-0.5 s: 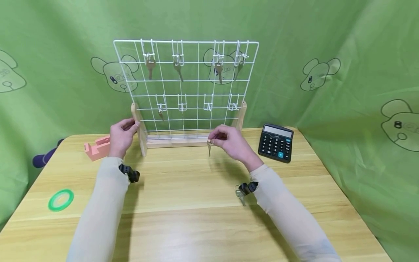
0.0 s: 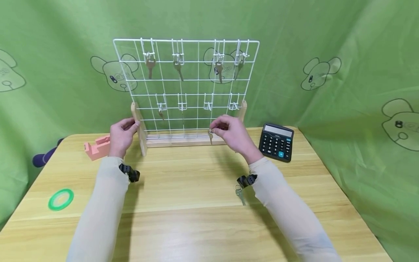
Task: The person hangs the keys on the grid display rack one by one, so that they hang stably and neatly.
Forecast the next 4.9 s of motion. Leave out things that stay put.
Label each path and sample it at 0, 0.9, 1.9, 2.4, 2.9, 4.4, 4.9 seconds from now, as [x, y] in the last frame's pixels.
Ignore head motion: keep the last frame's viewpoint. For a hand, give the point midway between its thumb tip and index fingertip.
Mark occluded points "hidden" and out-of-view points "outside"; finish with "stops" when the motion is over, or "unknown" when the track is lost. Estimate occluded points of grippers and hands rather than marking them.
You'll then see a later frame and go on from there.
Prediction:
brass key with ring: [211, 135] [210, 115] stops
right hand: [221, 128] [222, 110] [225, 113] [229, 127] [233, 140] [248, 184] [247, 185]

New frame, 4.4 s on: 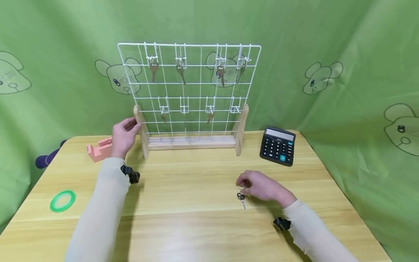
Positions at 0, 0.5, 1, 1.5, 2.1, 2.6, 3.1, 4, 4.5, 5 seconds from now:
silver key with ring: [242, 197] [242, 197] [243, 199] [244, 197] [239, 185] [241, 170] [240, 159] [240, 142] [241, 128] [242, 121]
right hand: [249, 187] [249, 188] [249, 188] [249, 187] [249, 176] [251, 164] [251, 154] [250, 135] [252, 123] [254, 114]

